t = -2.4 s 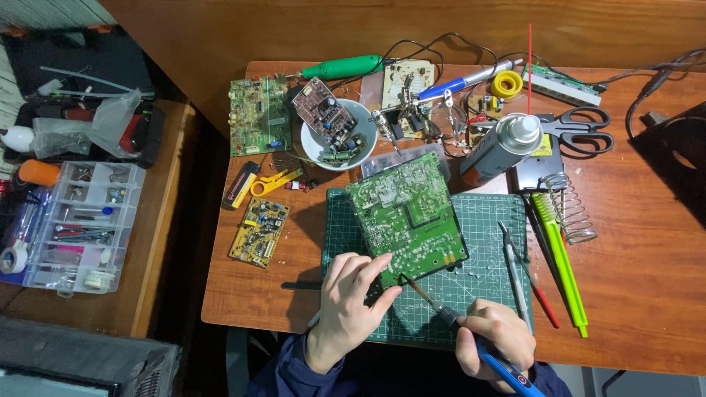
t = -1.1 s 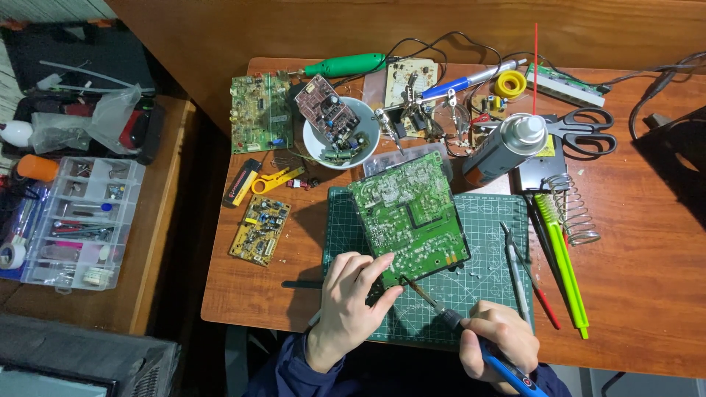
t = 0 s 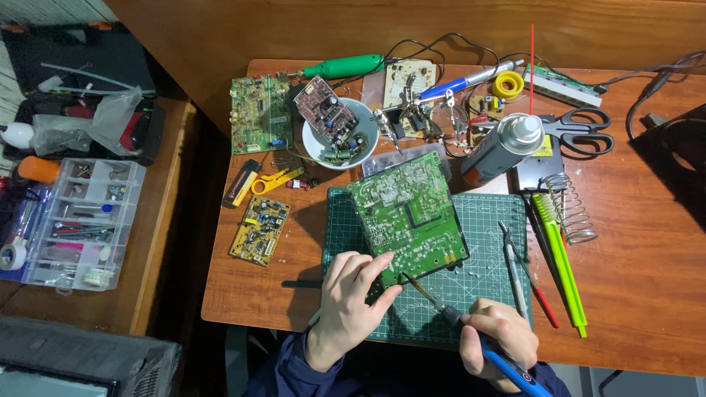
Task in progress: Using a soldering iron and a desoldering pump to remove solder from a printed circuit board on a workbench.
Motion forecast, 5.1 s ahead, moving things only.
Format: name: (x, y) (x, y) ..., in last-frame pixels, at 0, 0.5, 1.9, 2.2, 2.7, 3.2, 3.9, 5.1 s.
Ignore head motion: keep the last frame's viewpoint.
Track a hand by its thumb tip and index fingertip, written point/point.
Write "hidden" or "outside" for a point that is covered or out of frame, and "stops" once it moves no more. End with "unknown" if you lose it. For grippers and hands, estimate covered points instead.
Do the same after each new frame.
blue-handled soldering iron: (472, 333) (473, 333) (486, 343) (479, 340) (471, 333) stops

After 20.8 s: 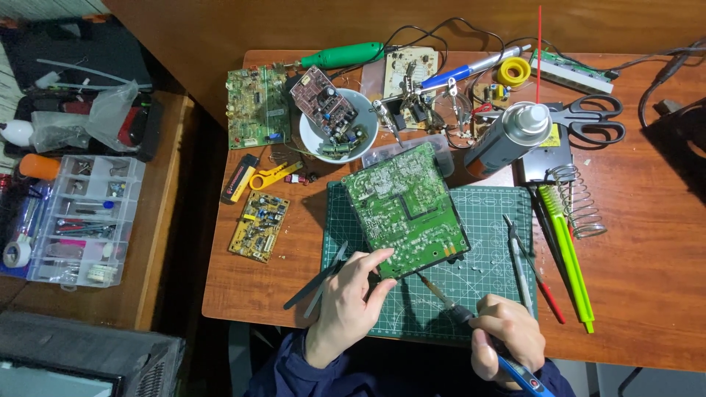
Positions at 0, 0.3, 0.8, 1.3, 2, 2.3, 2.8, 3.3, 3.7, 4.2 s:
right hand: (478, 327)/(470, 326) (481, 327)/(473, 326) (484, 323)/(481, 325) (487, 315)/(482, 317) (495, 318)/(487, 319) (490, 314)/(484, 319) stops

